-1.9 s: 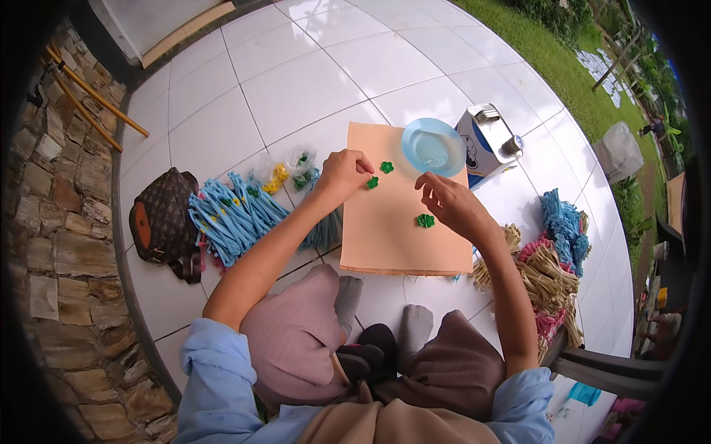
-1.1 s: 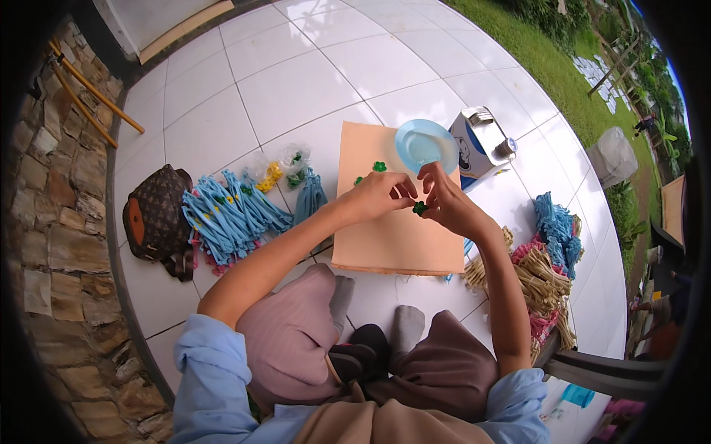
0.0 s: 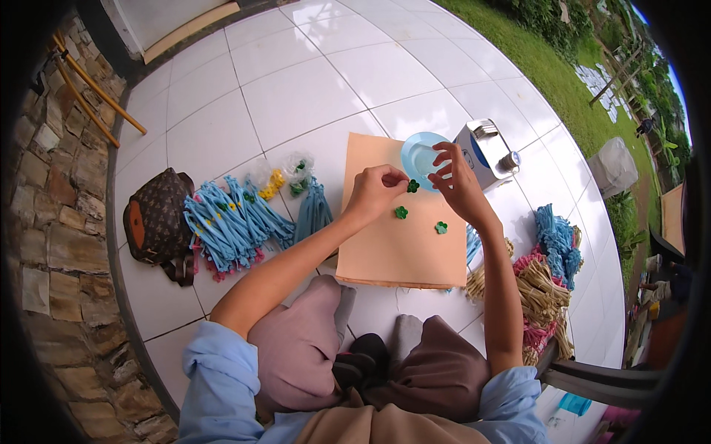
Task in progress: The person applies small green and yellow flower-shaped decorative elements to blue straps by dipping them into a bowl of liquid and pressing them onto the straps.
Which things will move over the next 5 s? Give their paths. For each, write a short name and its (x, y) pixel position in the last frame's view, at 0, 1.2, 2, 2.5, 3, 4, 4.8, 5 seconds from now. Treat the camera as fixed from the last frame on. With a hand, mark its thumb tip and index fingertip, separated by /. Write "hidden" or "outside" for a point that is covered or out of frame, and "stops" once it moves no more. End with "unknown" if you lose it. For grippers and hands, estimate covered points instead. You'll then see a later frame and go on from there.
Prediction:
small green flower: (413, 185) (403, 152) (391, 153) (363, 169) hidden hidden hidden hidden
small green flower: (401, 212) (401, 212) (401, 212) (399, 211) (414, 163) (408, 158) (410, 156) (395, 158)
left hand: (406, 183)/(405, 180) (396, 151)/(395, 152) (384, 149)/(382, 149) (355, 164)/(352, 163) (411, 166)/(405, 161) (401, 158)/(399, 156) (401, 157)/(401, 152) (391, 155)/(387, 152)
right hand: (433, 180)/(436, 151) (430, 164)/(414, 153) (438, 156)/(426, 146) (402, 212)/(395, 195) (422, 162)/(433, 146) (450, 168)/(436, 150) (440, 169)/(426, 151) (452, 159)/(453, 141)

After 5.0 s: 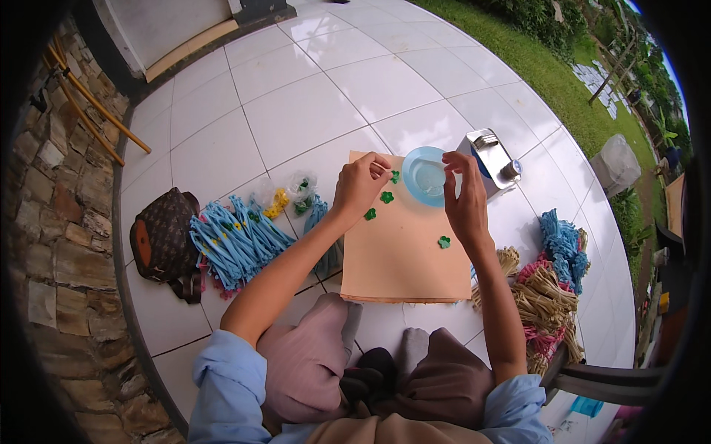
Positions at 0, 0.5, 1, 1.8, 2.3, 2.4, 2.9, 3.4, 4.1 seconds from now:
small green flower: (394, 175) (384, 183) stops
small green flower: (443, 242) (443, 242) (437, 233) (408, 187) (410, 176) (413, 176) (415, 175) (376, 168) (370, 175)
left hand: (391, 172)/(387, 169) (381, 173)/(376, 171) (431, 218)/(427, 217) (400, 184)/(401, 180) (402, 174)/(403, 171) (405, 173)/(408, 172) (405, 172)/(410, 169) (371, 163)/(373, 160) (271, 155)/(275, 159)
right hand: (451, 174)/(450, 156) (441, 210)/(441, 194) (441, 234)/(442, 213) (450, 202)/(436, 191) (440, 188)/(426, 174) (438, 186)/(424, 175) (438, 187)/(423, 178) (452, 174)/(446, 160) (425, 173)/(422, 163)

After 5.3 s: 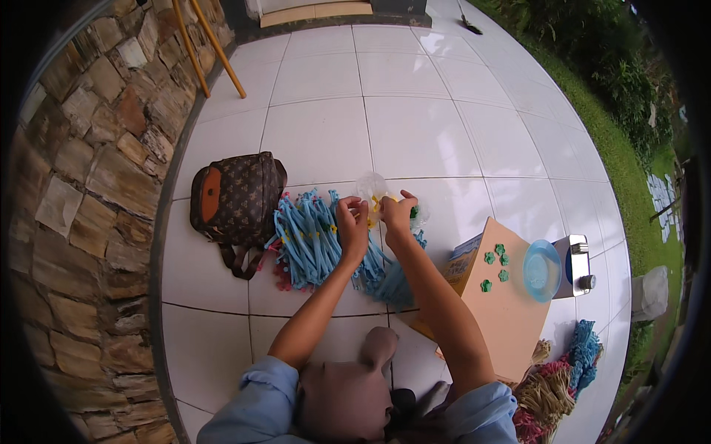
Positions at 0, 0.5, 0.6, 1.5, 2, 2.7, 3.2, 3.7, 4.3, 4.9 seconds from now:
clear bag of yellow flowers: (373, 202) (494, 298) (498, 311) (493, 323) (488, 322) (492, 324) (494, 330) (496, 331) (510, 342) (518, 347)
small yellow flower: hidden hidden hidden hidden hidden hidden hidden (503, 326) (514, 324) (527, 324)
left hand: (367, 204)/(358, 198) (475, 289)/(475, 261) (485, 306)/(486, 279) (472, 333)/(487, 317) (462, 330)/(473, 318) (469, 323)/(478, 314) (470, 333)/(490, 318) (472, 334)/(488, 316) (494, 329)/(501, 323) (517, 335)/(523, 319)
right hand: (382, 201)/(402, 192) (525, 308)/(541, 280) (523, 323)/(542, 298) (496, 338)/(514, 311) (489, 335)/(508, 300) (492, 336)/(510, 302) (491, 339)/(519, 318) (506, 329)/(534, 318) (519, 331)/(540, 320) (535, 328)/(550, 324)

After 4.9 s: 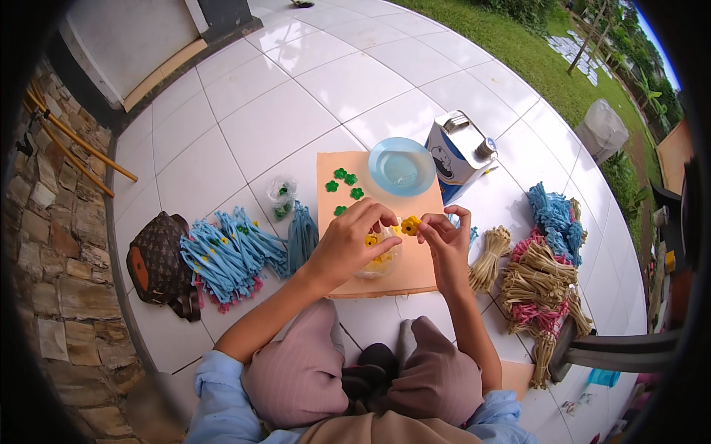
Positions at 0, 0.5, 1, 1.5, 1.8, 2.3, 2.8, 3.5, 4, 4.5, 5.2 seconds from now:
clear bag of yellow flowers: (379, 254) (379, 254) (379, 254) (379, 254) (379, 254) (379, 254) (379, 254) (379, 254) (358, 253) (368, 252) (376, 263)
small yellow flower: hidden (414, 218) hidden hidden hidden hidden (390, 222) stops
small yellow flower: hidden hidden (424, 223) (433, 223) (433, 229) (434, 223) (412, 222) (409, 221) stops
small yellow flower: (411, 225) (437, 213) (425, 224) (435, 224) (435, 230) (435, 225) (427, 224) stops
small yellow flower: hidden hidden hidden hidden hidden hidden hidden hidden hidden (385, 237) (425, 229)
left hand: (397, 241)/(390, 222) (413, 216)/(412, 208) (424, 226)/(420, 217) (430, 227)/(428, 218) (430, 228)/(427, 217) (434, 228)/(441, 219) (413, 220)/(411, 210) (359, 219)/(357, 212) (354, 255)/(359, 237) (365, 243)/(364, 230) (422, 224)/(420, 229)
right hand: (423, 224)/(446, 211) (442, 214)/(463, 209) (431, 225)/(450, 213) (443, 223)/(453, 214) (444, 224)/(452, 216) (446, 223)/(459, 214) (438, 222)/(458, 216) (387, 238)/(398, 221) (374, 253)/(371, 230) (394, 239)/(413, 217) (433, 235)/(463, 221)

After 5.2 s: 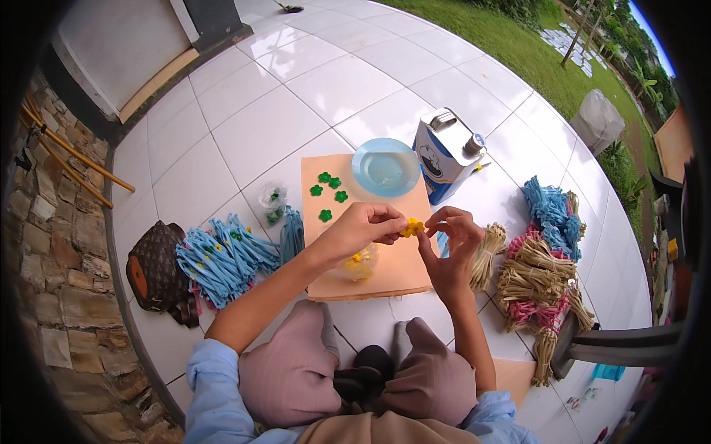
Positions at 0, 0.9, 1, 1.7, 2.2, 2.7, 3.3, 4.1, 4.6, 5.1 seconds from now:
clear bag of yellow flowers: (355, 262) (355, 262) (355, 262) (355, 262) (355, 262) (343, 252) (244, 234) (248, 219) stops
small yellow flower: (409, 230) (410, 228) (409, 229) (410, 237) hidden hidden hidden (395, 240) stops
left hand: (405, 225)/(405, 230) (404, 229)/(400, 224) (403, 230)/(400, 225) (405, 235)/(410, 231) (398, 232)/(398, 229) (339, 246)/(329, 220) (248, 227)/(239, 196) (251, 224)/(246, 217) (314, 203)/(309, 197) (389, 225)/(389, 213)
right hand: (418, 235)/(447, 220) (421, 226)/(448, 212) (420, 227)/(446, 213) (418, 228)/(435, 211) (420, 240)/(428, 219) (365, 247)/(386, 215) (273, 230)/(270, 186) (261, 211)/(257, 188) (346, 201)/(342, 180) (411, 207)/(410, 196)

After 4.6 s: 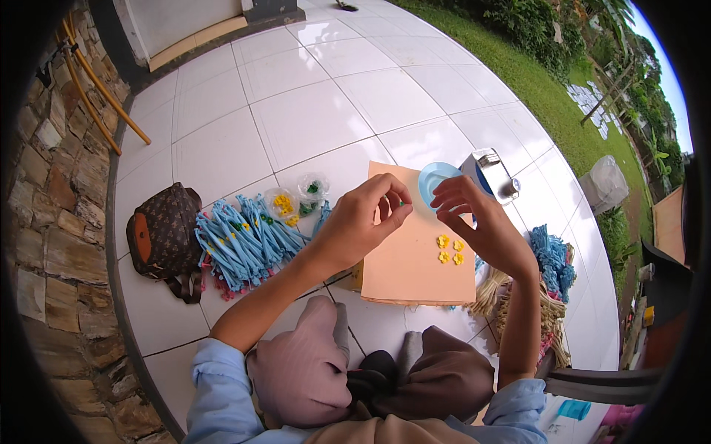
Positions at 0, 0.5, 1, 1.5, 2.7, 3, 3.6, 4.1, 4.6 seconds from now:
small yellow flower: hidden hidden (437, 235) (432, 216) (414, 233) stops
small yellow flower: (442, 241) (442, 241) (442, 241) (442, 241) (440, 244) (438, 239) (424, 225) (425, 217) (427, 220)
left hand: (408, 211)/(402, 204) (435, 242)/(437, 231) (432, 235)/(429, 231) (425, 214)/(423, 214) (407, 230)/(406, 227) (431, 233)/(429, 227) (422, 222)/(418, 218) (422, 213)/(423, 210) (423, 214)/(425, 212)
right hand: (440, 216)/(439, 197) (459, 230)/(460, 221) (455, 216)/(445, 204) (456, 236)/(449, 217) (450, 245)/(451, 229) (447, 238)/(456, 226) (442, 218)/(448, 204) (445, 240)/(440, 218) (453, 241)/(445, 221)

